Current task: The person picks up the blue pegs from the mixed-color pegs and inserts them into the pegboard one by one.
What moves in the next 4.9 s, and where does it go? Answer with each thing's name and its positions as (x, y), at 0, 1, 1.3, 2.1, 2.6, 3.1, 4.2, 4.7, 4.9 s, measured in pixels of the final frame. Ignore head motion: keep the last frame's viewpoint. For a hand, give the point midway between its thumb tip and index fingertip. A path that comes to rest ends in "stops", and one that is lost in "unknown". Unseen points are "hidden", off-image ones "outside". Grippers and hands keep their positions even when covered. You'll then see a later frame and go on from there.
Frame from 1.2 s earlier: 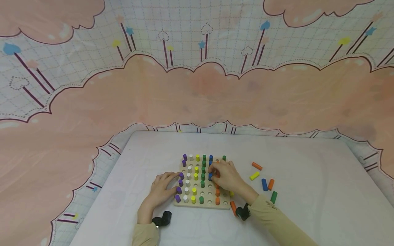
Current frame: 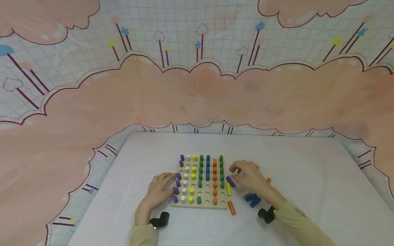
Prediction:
blue peg: (251, 197) (251, 197) (251, 197) (249, 197) (247, 196) (242, 187) (220, 178) (209, 177) (208, 178)
right hand: (227, 174) (242, 195) (243, 197) (240, 198) (238, 197) (233, 188) (213, 180) (204, 178) (202, 179)

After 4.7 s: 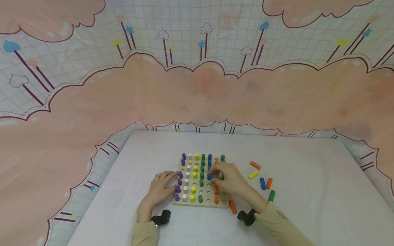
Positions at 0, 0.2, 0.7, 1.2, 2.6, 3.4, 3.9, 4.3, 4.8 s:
right hand: (206, 177) (203, 178) (203, 180) (203, 181) (207, 181) (230, 187) (244, 196) (250, 202) (250, 205)

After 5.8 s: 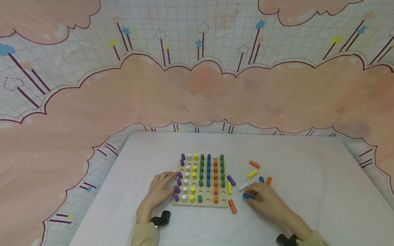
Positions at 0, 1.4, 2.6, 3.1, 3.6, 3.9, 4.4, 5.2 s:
blue peg: (249, 196) (214, 181) (208, 187) stops
right hand: (241, 197) (208, 183) (203, 189) (203, 188) (203, 188) (204, 188) (203, 188) (209, 187)

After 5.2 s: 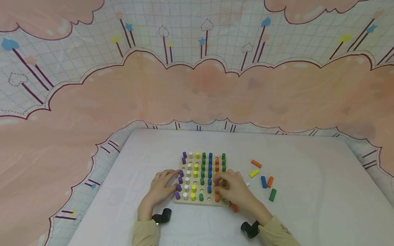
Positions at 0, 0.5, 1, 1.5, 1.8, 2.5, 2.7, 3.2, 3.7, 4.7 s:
blue peg: (263, 182) (263, 182) (263, 182) (263, 182) (263, 182) (262, 181) (261, 181) (257, 181) (252, 181) (232, 183)
right hand: (211, 186) (231, 181) (251, 177) (259, 176) (259, 177) (254, 177) (253, 178) (251, 178) (245, 178) (226, 183)

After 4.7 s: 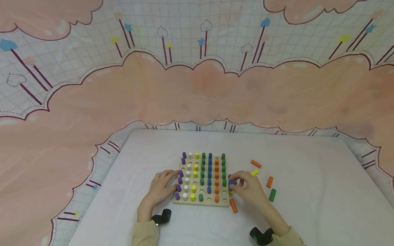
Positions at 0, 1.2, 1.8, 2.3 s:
blue peg: (232, 183) (210, 195) (209, 197) hidden
right hand: (225, 183) (205, 195) (204, 196) unknown

